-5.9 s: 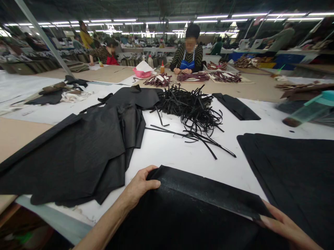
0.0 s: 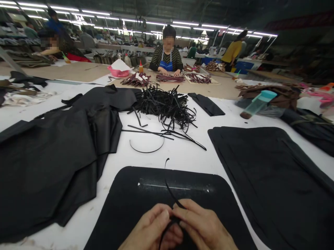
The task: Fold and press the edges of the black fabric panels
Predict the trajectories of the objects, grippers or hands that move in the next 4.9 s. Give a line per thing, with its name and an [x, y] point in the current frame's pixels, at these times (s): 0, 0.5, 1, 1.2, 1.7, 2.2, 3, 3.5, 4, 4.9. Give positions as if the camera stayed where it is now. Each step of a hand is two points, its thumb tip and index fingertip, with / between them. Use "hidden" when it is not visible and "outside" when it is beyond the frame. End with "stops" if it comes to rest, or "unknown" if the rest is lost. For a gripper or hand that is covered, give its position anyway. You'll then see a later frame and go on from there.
flat black reinforcing strip: [172, 219] [160, 227] [168, 222] [172, 210] [173, 192] [174, 191] [170, 191] stops
flat black reinforcing strip: [171, 192] [180, 190] [167, 202] [160, 207] [146, 221] stops
right hand: [181, 222]/[166, 214] [181, 232]/[170, 207] [191, 222]/[194, 237] [200, 208]/[207, 223] unknown

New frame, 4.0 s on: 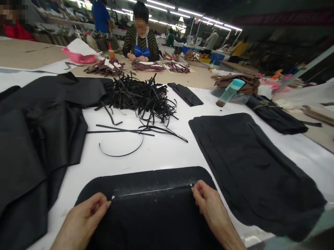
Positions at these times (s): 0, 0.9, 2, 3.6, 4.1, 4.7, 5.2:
flat black reinforcing strip: [122, 245] [122, 245] [122, 245] [122, 245] [122, 245] [152, 231] [159, 189]
left hand: [111, 201]/[102, 214] [104, 206]/[103, 215] outside/[125, 209] unknown
right hand: [194, 188]/[197, 197] [181, 207]/[168, 196] [163, 214]/[147, 199] [204, 204]/[191, 191] [194, 209]/[187, 201] [182, 221]/[181, 231] [190, 183]/[194, 192]

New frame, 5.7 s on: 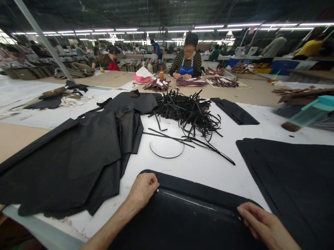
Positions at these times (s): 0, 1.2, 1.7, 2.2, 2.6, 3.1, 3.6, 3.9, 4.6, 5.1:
flat black reinforcing strip: [197, 198] [199, 199] [198, 199] [198, 199] [202, 200] [191, 199] [190, 198] [194, 199] [193, 200] [189, 198]
left hand: [156, 184]/[156, 189] [154, 196]/[168, 190] unknown
right hand: [236, 207]/[242, 221] [242, 211]/[245, 220] [242, 212]/[243, 220] [244, 214]/[245, 219] [241, 211]/[245, 215] [241, 211]/[245, 215] [242, 218]/[225, 205] [243, 230]/[222, 208] [237, 228]/[217, 207] [242, 223]/[223, 209]

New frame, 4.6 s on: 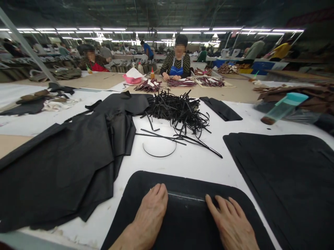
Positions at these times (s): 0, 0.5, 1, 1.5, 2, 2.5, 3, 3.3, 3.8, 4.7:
black fabric panel with slit: [183, 220] [183, 220] [183, 220] [183, 220] [183, 223] [185, 229] [181, 227] [182, 227] [183, 229] [184, 233]
left hand: [159, 204]/[168, 189] [136, 192]/[148, 185] [165, 201]/[178, 193] [174, 225]/[189, 216] [172, 228]/[188, 216] [201, 211]/[209, 200] [201, 207]/[205, 212] [193, 208]/[195, 213] [155, 195]/[160, 201] [156, 200]/[160, 208]
right hand: [224, 214]/[208, 197] [228, 209]/[213, 198] [198, 207]/[188, 193] [196, 188]/[190, 185] [200, 184]/[201, 189] [211, 184]/[212, 191] [220, 195]/[208, 186] [220, 213]/[211, 212] [206, 212]/[199, 213] [175, 209]/[172, 210]

